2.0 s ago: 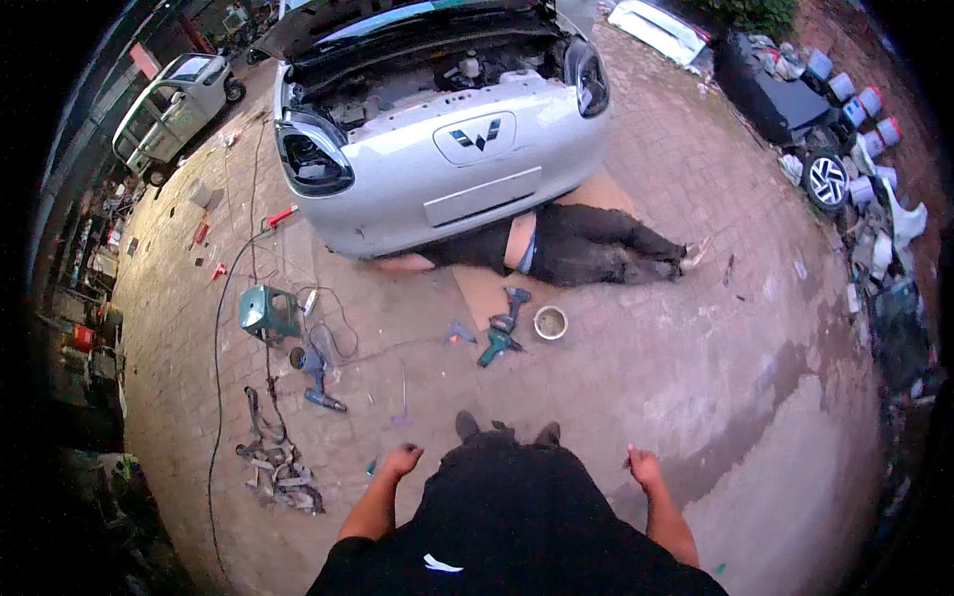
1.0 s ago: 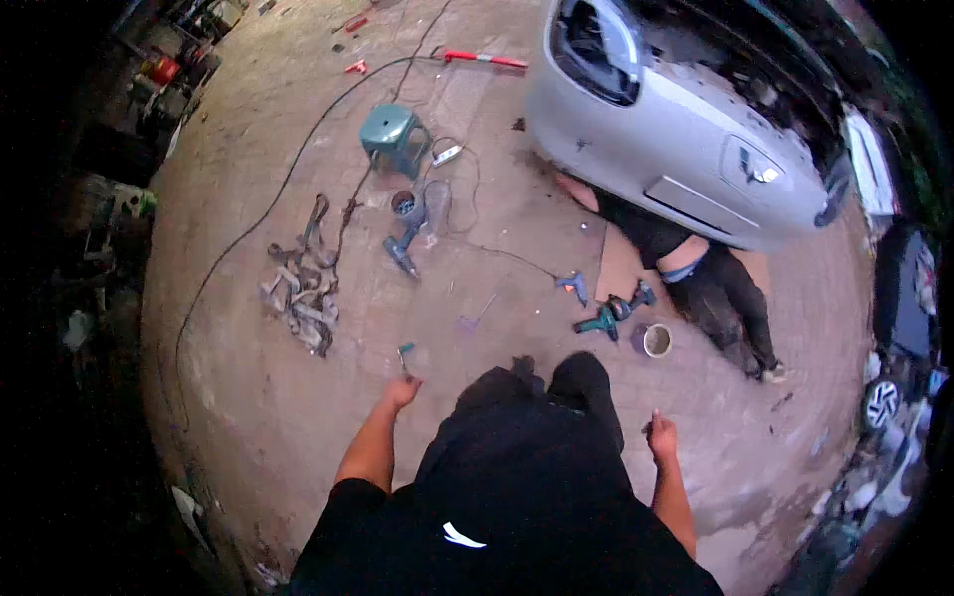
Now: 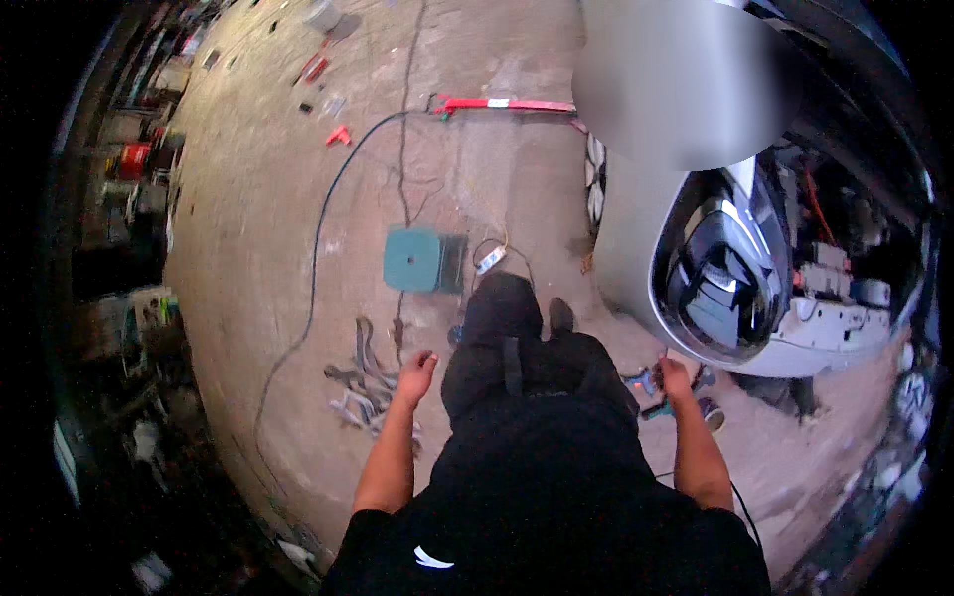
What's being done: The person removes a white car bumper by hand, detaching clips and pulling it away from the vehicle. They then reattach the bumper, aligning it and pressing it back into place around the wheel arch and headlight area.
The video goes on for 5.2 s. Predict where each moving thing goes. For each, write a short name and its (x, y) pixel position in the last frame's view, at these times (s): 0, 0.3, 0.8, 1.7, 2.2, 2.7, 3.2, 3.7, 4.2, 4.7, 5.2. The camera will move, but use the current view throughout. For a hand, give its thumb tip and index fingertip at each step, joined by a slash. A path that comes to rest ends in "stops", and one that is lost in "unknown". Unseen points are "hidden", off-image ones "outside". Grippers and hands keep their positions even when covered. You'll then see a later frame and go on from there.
white car front bumper: (656, 305) (656, 305) (656, 305) (656, 305) (656, 305) (656, 305) (689, 339) (683, 375) (690, 389) stops
left hand: (436, 356)/(431, 353) (434, 224)/(430, 222) (487, 139)/(490, 138) (544, 251)/(553, 250) (560, 241)/(571, 237) (593, 244)/(608, 240) (598, 283)/(609, 278) (598, 291)/(613, 281) (600, 266)/(609, 272) (598, 269)/(609, 270) (596, 281)/(607, 273)
right hand: (662, 355)/(655, 370) (644, 364)/(635, 372) (543, 370)/(536, 374) (536, 291)/(541, 300) (537, 298)/(543, 308) (538, 280)/(546, 289) (535, 303)/(540, 313) (535, 302)/(539, 313) (535, 304)/(540, 314) (534, 302)/(539, 312) (533, 296)/(539, 306)

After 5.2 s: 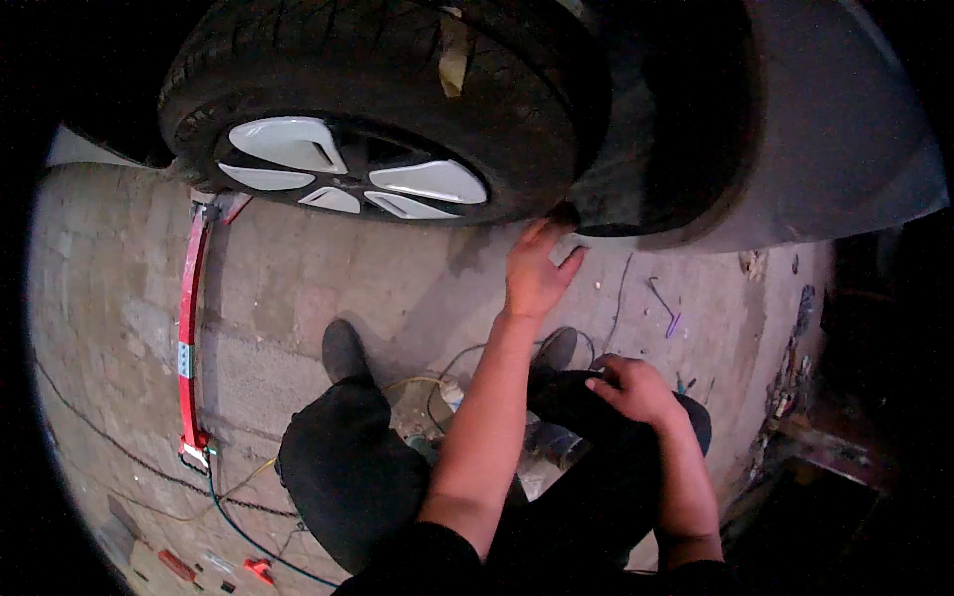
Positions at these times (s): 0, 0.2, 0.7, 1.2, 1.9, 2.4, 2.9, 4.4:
white car front bumper: (827, 164) (819, 167) (783, 158) (772, 153) (770, 158) (752, 164) (734, 169) (732, 100)
left hand: (580, 252)/(569, 225) (583, 253)/(569, 227) (576, 250)/(568, 233) (565, 244)/(563, 228) (569, 254)/(561, 228) (582, 254)/(571, 224) (580, 254)/(568, 229) (651, 165)/(635, 171)
right hand: (592, 384)/(600, 370) (592, 385)/(599, 369) (590, 394)/(594, 369) (628, 234)/(597, 216) (605, 211)/(580, 188) (582, 190)/(559, 178) (583, 193)/(560, 181) (570, 345)/(571, 319)

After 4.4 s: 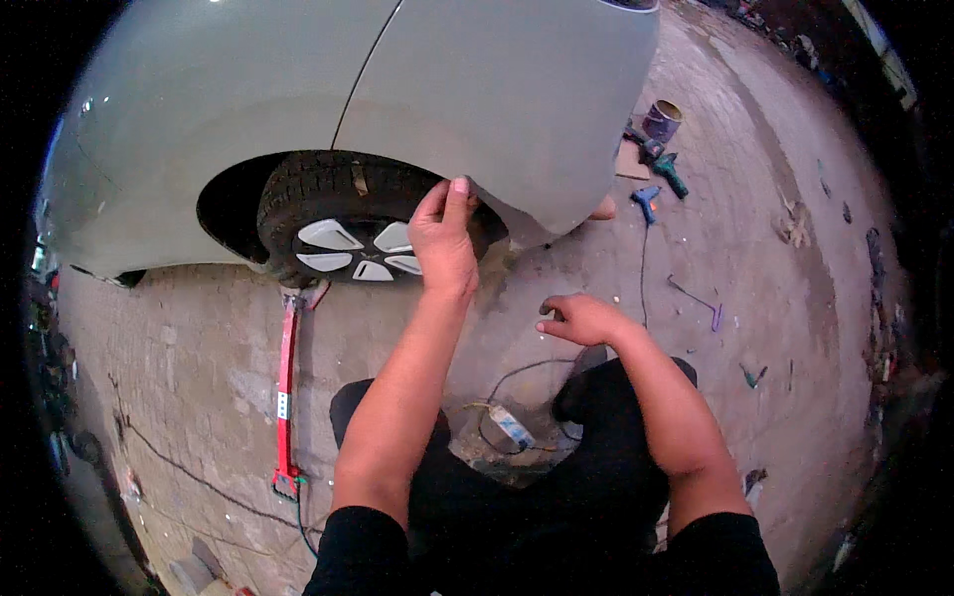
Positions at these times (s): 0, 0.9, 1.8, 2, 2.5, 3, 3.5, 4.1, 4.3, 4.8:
white car front bumper: (507, 112) (492, 128) (477, 133) (473, 129) (469, 128) (469, 130) (475, 129) (485, 128) (461, 120) (573, 135)
left hand: (460, 180)/(470, 187) (486, 192)/(485, 190) (502, 236)/(492, 234) (505, 241)/(493, 238) (504, 240)/(494, 233) (498, 235)/(491, 228) (487, 234)/(487, 226) (470, 228)/(475, 222) (460, 232)/(475, 227) (510, 245)/(522, 236)
right hand: (541, 330)/(549, 314) (546, 329)/(555, 315) (546, 337)/(554, 322) (547, 333)/(554, 318) (542, 289)/(561, 266) (505, 321)/(517, 312) (515, 323)/(530, 319) (517, 322)/(532, 318) (516, 321)/(530, 314) (539, 305)/(543, 287)

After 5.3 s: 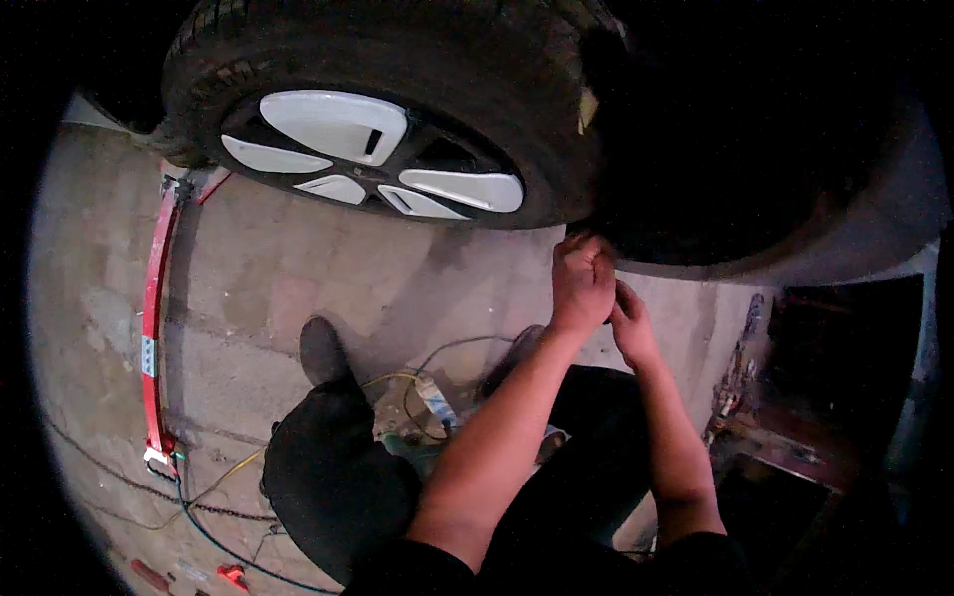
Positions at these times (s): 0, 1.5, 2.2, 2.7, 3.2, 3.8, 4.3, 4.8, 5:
white car front bumper: (842, 246) (823, 230) (812, 229) (808, 221) (816, 213) (814, 224) (810, 231) (817, 213) (827, 225)
left hand: (600, 257)/(608, 256) (614, 272)/(598, 248) (608, 272)/(599, 254) (585, 259)/(591, 253) (551, 261)/(561, 238) (592, 254)/(603, 248) (593, 255)/(602, 248) (581, 249)/(583, 229) (602, 258)/(611, 251)
right hand: (604, 298)/(602, 282) (601, 356)/(602, 340) (604, 320)/(603, 302) (563, 282)/(601, 242) (595, 348)/(604, 320) (586, 340)/(586, 323) (579, 339)/(581, 320) (595, 283)/(585, 271) (584, 303)/(578, 287)

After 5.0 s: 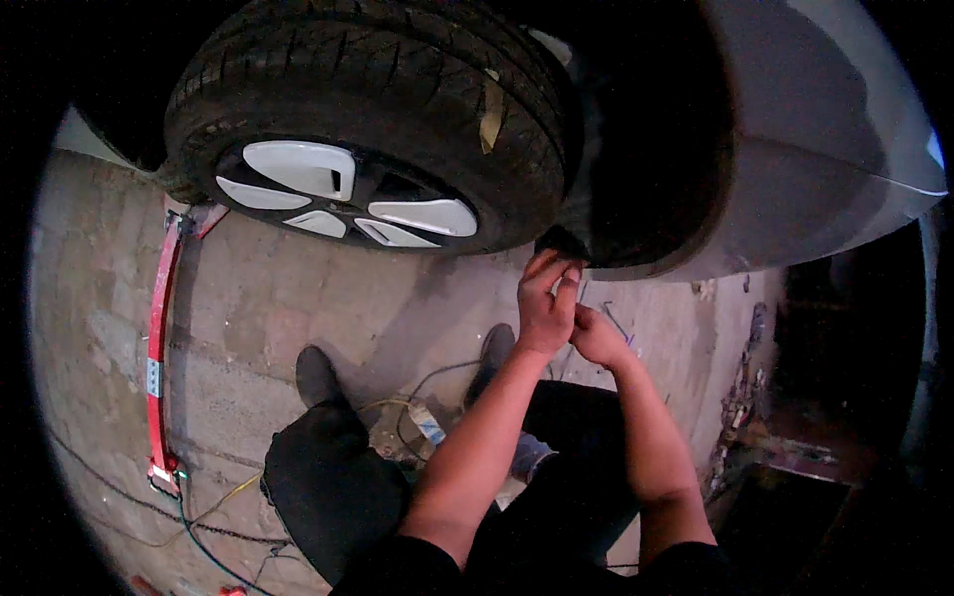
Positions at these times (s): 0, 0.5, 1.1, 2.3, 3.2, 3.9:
white car front bumper: (797, 209) (780, 203) (785, 214) (807, 216) (840, 223) (831, 226)
left hand: (569, 272)/(579, 265) (561, 268)/(577, 268) (566, 274)/(574, 274) (568, 277)/(579, 277) (568, 278)/(576, 266) (571, 300)/(580, 270)
right hand: (564, 320)/(558, 306) (581, 335)/(572, 324) (582, 329)/(574, 316) (605, 261)/(637, 257) stops

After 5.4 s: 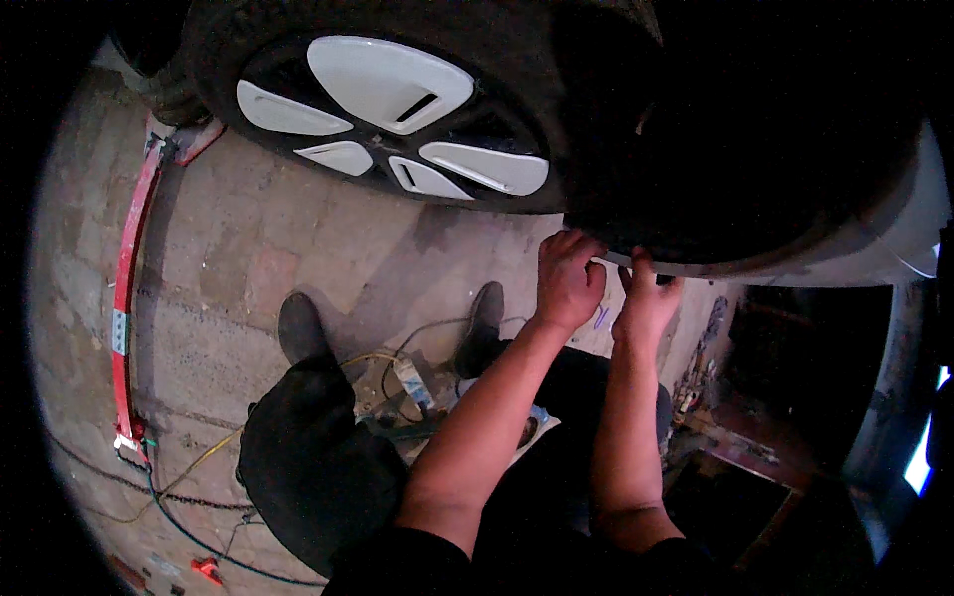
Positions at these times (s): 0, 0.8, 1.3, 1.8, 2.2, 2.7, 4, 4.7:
white car front bumper: (835, 261) (837, 260) (836, 257) (841, 263) (829, 259) (820, 243) (783, 214) (712, 144)
left hand: (593, 264)/(599, 250) (594, 262)/(599, 249) (591, 261)/(599, 255) (590, 254)/(597, 248) (606, 264)/(602, 238) (624, 265)/(625, 242) (578, 253)/(556, 216) (649, 236)/(633, 219)
right hand: (638, 252)/(660, 242) (624, 244)/(666, 240) (619, 249)/(663, 241) (628, 246)/(663, 241) (627, 265)/(664, 246) (638, 270)/(662, 251) (604, 330)/(613, 293) (567, 354)/(569, 319)

